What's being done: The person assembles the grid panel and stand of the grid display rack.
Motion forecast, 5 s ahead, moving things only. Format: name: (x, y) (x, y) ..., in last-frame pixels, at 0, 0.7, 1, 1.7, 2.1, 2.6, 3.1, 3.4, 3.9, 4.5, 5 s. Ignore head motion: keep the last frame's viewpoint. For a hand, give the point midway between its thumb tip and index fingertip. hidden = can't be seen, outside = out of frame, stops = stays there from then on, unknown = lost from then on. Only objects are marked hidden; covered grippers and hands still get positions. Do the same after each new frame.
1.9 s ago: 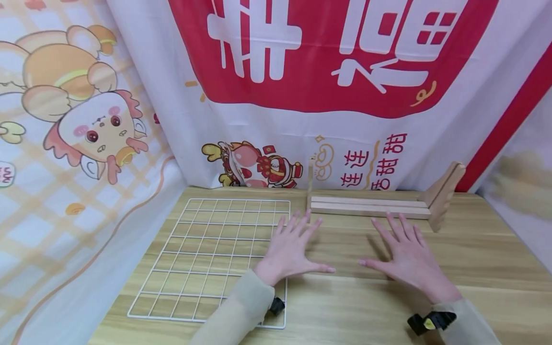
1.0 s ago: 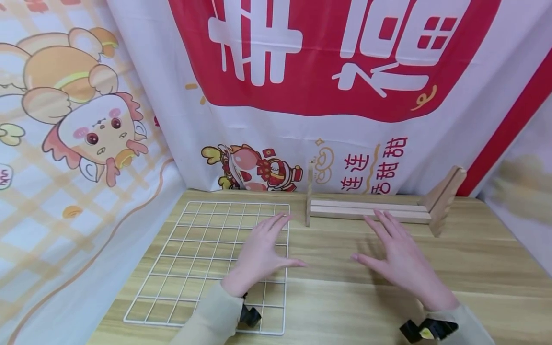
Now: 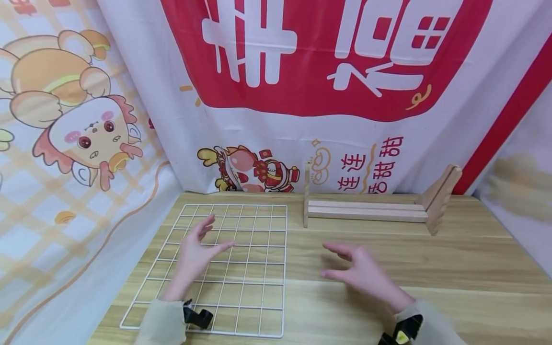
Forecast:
white wire grid panel: (220, 259) (220, 259) (220, 259) (220, 259) (220, 259) (227, 259) (237, 260) stops
left hand: (220, 227) (184, 229) (178, 233) (175, 239) (170, 239) (176, 239) stops
right hand: (317, 258) (299, 268) (296, 270) (290, 272) (289, 272) (291, 270) (302, 261) (305, 260) (306, 260) (303, 262) (294, 263)

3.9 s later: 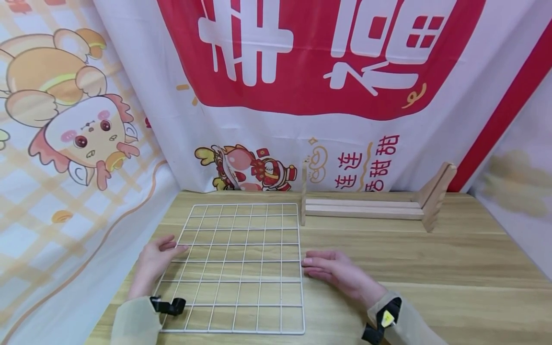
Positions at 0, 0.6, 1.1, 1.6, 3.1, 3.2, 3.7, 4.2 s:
white wire grid panel: (234, 258) (231, 258) (234, 261) (230, 258) (232, 242) (232, 240) (235, 233) (233, 224)
left hand: (177, 240) (173, 242) (174, 242) (171, 242) (160, 225) (161, 222) (158, 215) (153, 210)
right hand: (303, 258) (300, 259) (291, 261) (289, 257) (295, 245) (297, 244) (300, 239) (300, 232)

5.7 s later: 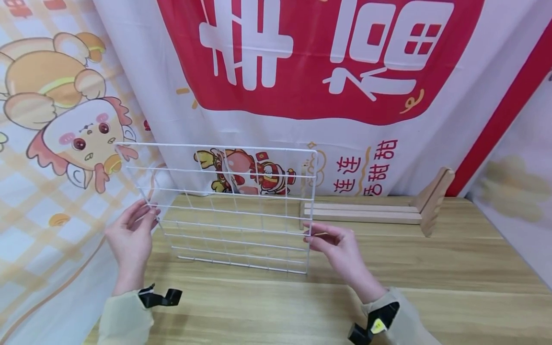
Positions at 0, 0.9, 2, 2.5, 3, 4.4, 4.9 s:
left hand: (148, 204) (169, 194) (184, 188) stops
right hand: (302, 232) (302, 232) (305, 234) (334, 228) (391, 211) (442, 177) (432, 177)

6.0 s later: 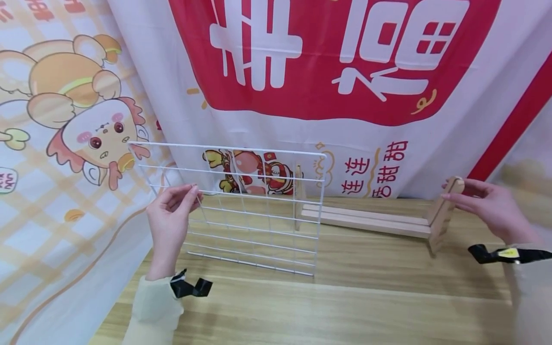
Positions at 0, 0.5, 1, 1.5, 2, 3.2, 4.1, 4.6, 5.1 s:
white wire grid panel: (240, 215) (240, 215) (240, 215) (240, 214) (240, 215) (241, 212) (251, 192) (271, 171) (292, 156)
wooden rack stand: (366, 219) (354, 225) (339, 229) (328, 232) (314, 236) (302, 239) stops
left hand: (193, 187) (192, 188) (194, 187) (193, 187) (193, 186) (197, 183) (211, 162) (225, 135) (247, 110)
right hand: (443, 188) (427, 187) (411, 191) (397, 196) (383, 201) (367, 215) stops

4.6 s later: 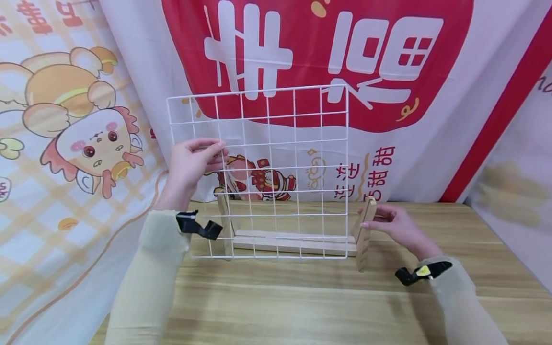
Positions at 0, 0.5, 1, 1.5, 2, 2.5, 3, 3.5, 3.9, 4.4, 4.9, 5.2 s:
white wire grid panel: (265, 176) (285, 162) (294, 148) (298, 135) (302, 123) (300, 122) (294, 120) (294, 120) (298, 124) (298, 126) stops
left hand: (220, 142) (241, 118) (251, 105) (256, 96) (254, 85) (251, 80) (244, 79) (245, 81) (250, 85) (251, 90) stops

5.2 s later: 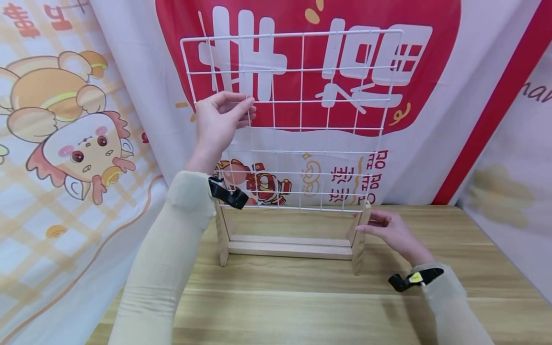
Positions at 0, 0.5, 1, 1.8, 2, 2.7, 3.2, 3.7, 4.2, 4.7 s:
white wire grid panel: (293, 133) (293, 135) (292, 139) (291, 146) (292, 147) (292, 154) (291, 160) (291, 161) (292, 168) (293, 175)
left hand: (246, 97) (246, 100) (245, 105) (244, 112) (245, 114) (246, 121) (246, 127) (244, 129) (248, 136) (249, 143)
right hand: (353, 220) (352, 220) (353, 220) (352, 220) (352, 220) (352, 220) (352, 220) (352, 219) (353, 219) (362, 198)

